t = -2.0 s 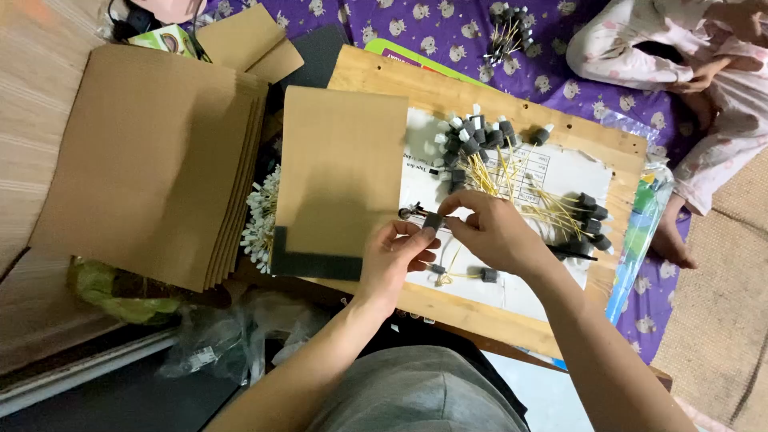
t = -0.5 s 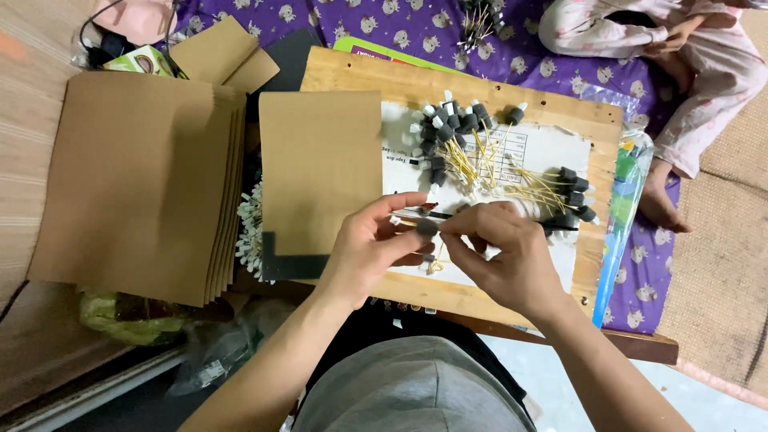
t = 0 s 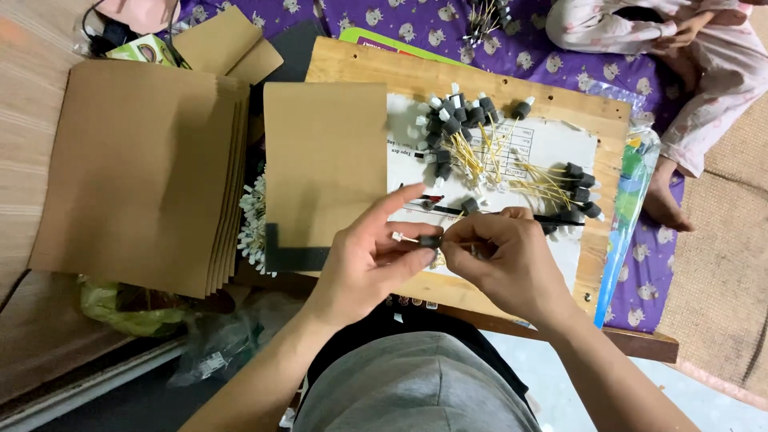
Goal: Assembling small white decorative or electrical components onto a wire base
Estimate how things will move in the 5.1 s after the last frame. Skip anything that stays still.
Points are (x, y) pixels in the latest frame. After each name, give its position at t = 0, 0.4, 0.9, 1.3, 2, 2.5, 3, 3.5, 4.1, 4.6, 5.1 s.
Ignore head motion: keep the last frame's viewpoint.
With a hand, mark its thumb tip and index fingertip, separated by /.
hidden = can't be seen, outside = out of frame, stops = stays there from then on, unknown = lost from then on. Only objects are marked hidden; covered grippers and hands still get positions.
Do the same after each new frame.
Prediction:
yellow wire with white connectors and foam: (430, 241) (410, 275) (420, 269) (456, 262) (446, 259) stops
yellow wire with white connectors and foam: hidden hidden hidden (453, 212) (412, 192) (420, 198) stops
small black foam strip: hidden hidden hidden hidden hidden hidden hidden (419, 216) (416, 204) stops
left hand: (429, 258)/(422, 189) (399, 273)/(405, 253) (415, 272)/(418, 253) (439, 260)/(437, 246) (272, 249)/(276, 226) (270, 256)/(275, 230) (268, 257)/(242, 246) (420, 230)/(408, 231) (414, 214)/(399, 221) (416, 215)/(402, 223) (425, 193)/(405, 212)
right hand: (442, 248)/(444, 249) (463, 240)/(455, 233) (473, 234)/(464, 239) (469, 217)/(463, 210) (423, 199)/(415, 191) (440, 203)/(421, 197) (434, 205)/(425, 196) (430, 200)/(421, 190) stops

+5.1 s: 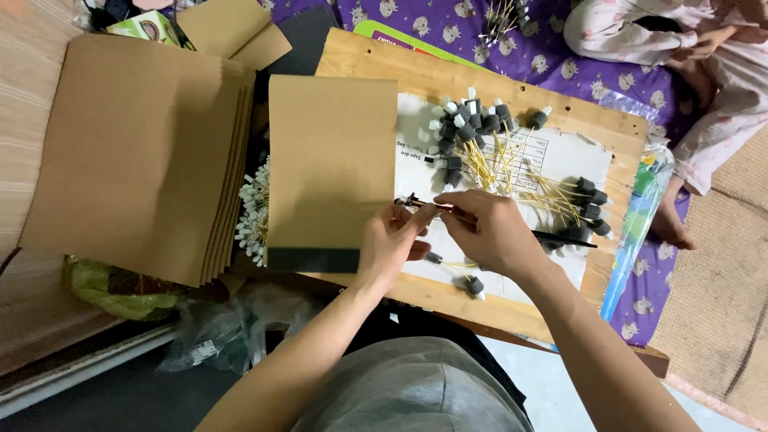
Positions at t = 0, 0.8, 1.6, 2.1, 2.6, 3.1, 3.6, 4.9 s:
yellow wire with white connectors and foam: (437, 206) (442, 225) (441, 252) (461, 259) stops
yellow wire with white connectors and foam: hidden hidden hidden hidden hidden (635, 141) (459, 211) (435, 207)
small black foam strip: (427, 212) (442, 233) (441, 252) stops
small black foam strip: hidden hidden hidden hidden hidden hidden (373, 269) (431, 216)
left hand: (440, 206)/(417, 223) (449, 247)/(452, 213) (440, 276)/(442, 221) (453, 249)/(460, 238) (348, 246)/(357, 226) (370, 274)/(382, 255) (378, 286)/(369, 260) (430, 222)/(424, 220)
right hand: (449, 214)/(438, 198) (458, 237)/(460, 231) (453, 254)/(454, 264) (555, 193)/(554, 189) (549, 189)/(553, 182) (641, 155)/(644, 146) (449, 225)/(448, 217) (443, 217)/(437, 201)

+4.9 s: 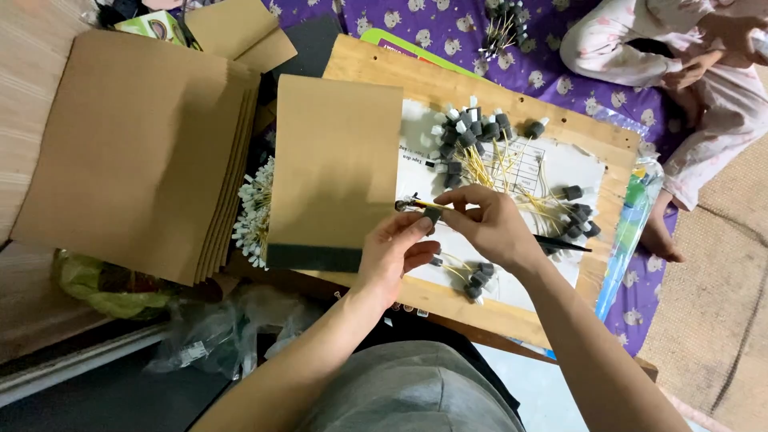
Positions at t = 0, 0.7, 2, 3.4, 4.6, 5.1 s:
small black foam strip: (432, 216) (405, 224) (432, 214) stops
left hand: (431, 221)/(425, 220) (403, 225)/(398, 229) (431, 217)/(424, 221) stops

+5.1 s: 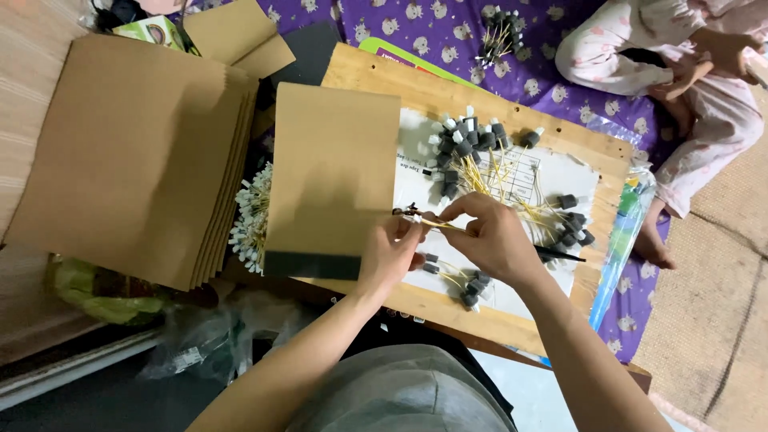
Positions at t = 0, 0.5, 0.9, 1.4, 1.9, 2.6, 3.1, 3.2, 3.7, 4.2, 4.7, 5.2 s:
brown paper-backed black foam sheet: (332, 181) (332, 181) (332, 181) (332, 181) (332, 181) (332, 181) (332, 181) (332, 181) (332, 181) (333, 185) (331, 194) (328, 201)
yellow wire with white connectors and foam: (442, 224) (429, 224) (432, 236) (423, 239) (423, 239) (425, 251) (433, 263) (464, 275) hidden hidden hidden hidden
yellow wire with white connectors and foam: hidden (457, 220) (462, 226) (460, 221) (464, 233) (460, 237) (462, 246) (485, 232) (423, 214) (425, 217) stops
small black foam strip: (427, 218) (420, 214) (427, 222) (428, 248) (425, 240) (426, 250) hidden hidden hidden hidden hidden hidden
left hand: (426, 224)/(422, 233) (405, 204)/(440, 228) (425, 220)/(439, 226) (429, 254)/(438, 225) (426, 252)/(431, 215) (420, 269)/(424, 202) (429, 265)/(439, 227) (424, 264)/(431, 236) (420, 255)/(427, 244) (366, 284)/(369, 272) (380, 319)/(361, 288) (397, 275)/(386, 263)
right hand: (448, 232)/(443, 218) (443, 234)/(445, 223) (446, 245)/(450, 236) (444, 244)/(451, 238) (444, 249)/(450, 241) (445, 247)/(446, 250) (453, 259)/(448, 257) (482, 242)/(475, 234) (426, 219)/(421, 209) (441, 224)/(429, 214) (439, 232)/(434, 204) (438, 231)/(436, 210)

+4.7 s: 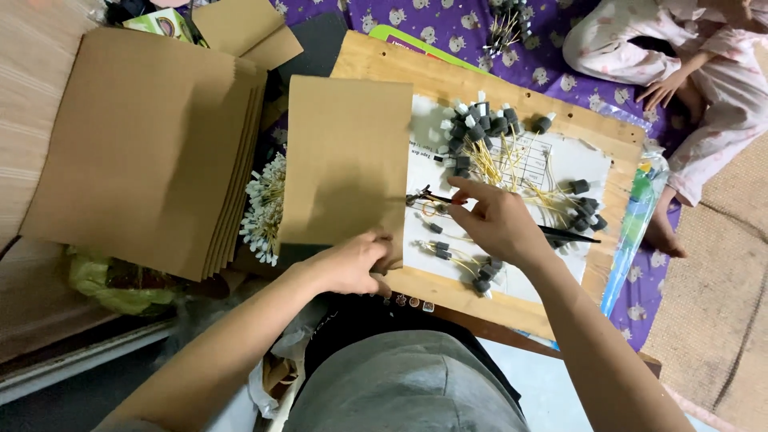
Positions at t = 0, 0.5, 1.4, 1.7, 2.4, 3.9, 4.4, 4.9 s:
yellow wire with white connectors and foam: (445, 200) (445, 200) (448, 200) (450, 201) (451, 184) (456, 210) (465, 235) (465, 233)
small black foam strip: hidden (413, 241) (439, 205) (440, 205) (449, 193) (448, 213) (443, 220) (439, 226)
left hand: (395, 300)/(376, 271) (412, 257)/(400, 245) (440, 210)/(427, 215) (446, 196)/(432, 209) (444, 195)/(460, 221) (441, 211)/(451, 178) (462, 243)/(464, 221) (420, 235)/(433, 228)
right hand: (454, 212)/(449, 184) (453, 211)/(450, 191) (458, 210)/(451, 188) (461, 211)/(450, 186) (463, 187)/(464, 185) (466, 212)/(467, 218) (482, 233)/(476, 220) (554, 188)/(557, 185)

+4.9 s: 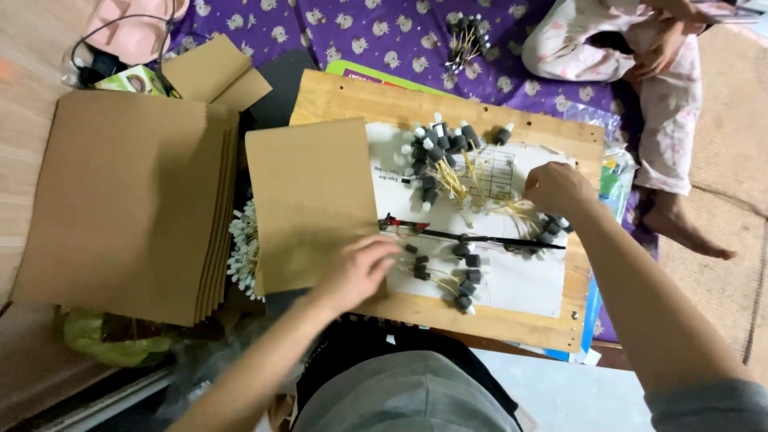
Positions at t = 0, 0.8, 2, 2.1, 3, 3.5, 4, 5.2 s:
yellow wire with white connectors and foam: hidden (471, 213) (417, 221) (418, 221) (425, 240) (415, 247) (415, 268) (443, 263)
small black foam strip: hidden hidden (405, 227) (405, 227) (420, 246) (415, 245) (415, 266) (422, 261)
bunch of yellow wires with foam-wrapped connectors: (534, 218) (534, 218) (534, 218) (534, 218) (534, 218) (534, 218) (534, 218) (614, 172)
left hand: (392, 258)/(404, 250) (336, 291)/(352, 279) (406, 233)/(394, 241) (408, 231)/(397, 240) (411, 250)/(424, 234) (377, 223)/(396, 195) (418, 285)/(412, 217) (338, 303)/(345, 285)
right hand: (523, 194)/(526, 189) (474, 215)/(468, 203) (425, 228)/(411, 219) (424, 230)/(411, 219) (438, 246)/(430, 245) (435, 254)/(431, 252) (428, 269)/(429, 276) (613, 159)/(614, 172)

